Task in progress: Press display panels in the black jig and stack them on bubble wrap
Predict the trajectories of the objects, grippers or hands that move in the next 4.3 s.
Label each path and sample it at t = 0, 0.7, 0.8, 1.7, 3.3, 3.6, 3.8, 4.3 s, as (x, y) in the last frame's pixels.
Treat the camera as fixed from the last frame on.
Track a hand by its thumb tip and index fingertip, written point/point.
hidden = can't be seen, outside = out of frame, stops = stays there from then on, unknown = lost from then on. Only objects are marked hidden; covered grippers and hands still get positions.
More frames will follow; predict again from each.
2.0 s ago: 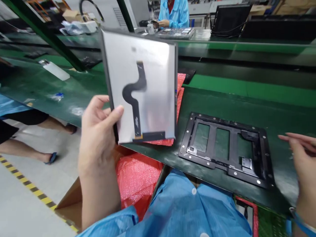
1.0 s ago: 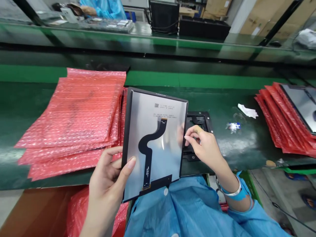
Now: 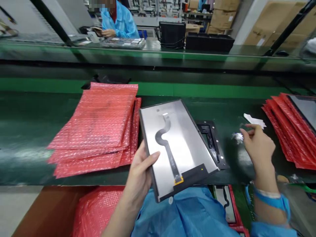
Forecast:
display panel with black front and silver back: (175, 148) (218, 116) (212, 130) (192, 147) (191, 146) (185, 147) (186, 144) (184, 144)
left hand: (163, 151)/(157, 133) (148, 141)/(148, 125) (149, 142)/(149, 129) (160, 153)/(160, 136) (163, 152)/(165, 142) (166, 152)/(167, 141) (213, 172)/(214, 155) (215, 165)/(216, 156)
right hand: (239, 132)/(242, 130) (234, 127)/(241, 129) (226, 130)/(233, 130) (207, 138)/(212, 136) (207, 132)/(225, 143) unknown

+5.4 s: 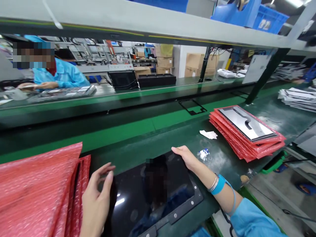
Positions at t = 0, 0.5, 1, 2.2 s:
display panel with black front and silver back: (151, 192) (142, 184) (132, 168) (128, 128)
left hand: (113, 171)/(112, 166) (101, 179)/(101, 178) (103, 170)/(108, 172) (109, 183)/(121, 171)
right hand: (169, 148)/(171, 155) (169, 153)/(171, 157) (174, 145)/(175, 151) (148, 123)/(151, 123)

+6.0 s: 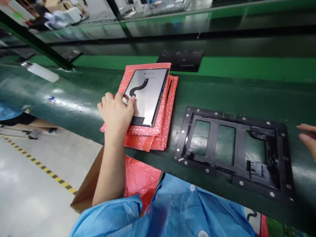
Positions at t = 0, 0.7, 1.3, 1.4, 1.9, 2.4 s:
display panel with black front and silver back: (146, 95) (117, 74) (222, 107) (221, 107) (221, 99) (210, 99)
left hand: (136, 98)/(130, 100) (108, 87)/(92, 86) (204, 104)/(198, 96) (203, 105)/(197, 98) (201, 103)/(196, 95) (196, 105)/(195, 97)

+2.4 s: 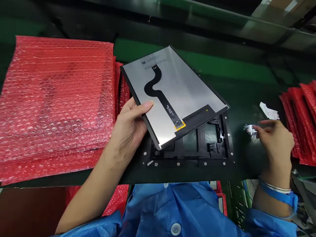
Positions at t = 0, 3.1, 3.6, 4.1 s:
display panel with black front and silver back: (170, 95) (190, 141) (190, 142) (188, 134)
left hand: (156, 103)/(154, 93) (154, 151)/(164, 139) (157, 150)/(163, 138) (225, 173)/(226, 152)

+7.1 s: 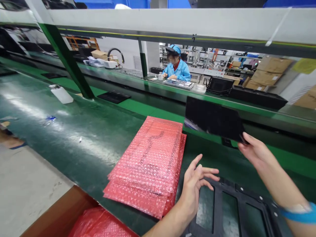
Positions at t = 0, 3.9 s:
left hand: (204, 165)/(203, 157) (140, 154)/(133, 148)

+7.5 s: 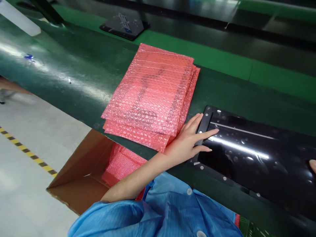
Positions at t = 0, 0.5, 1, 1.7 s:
display panel with black front and silver back: (264, 161) (260, 159) (249, 154) (234, 146)
left hand: (210, 149)/(220, 132) (211, 149)/(218, 134) (207, 141)/(214, 132) (283, 203)/(284, 185)

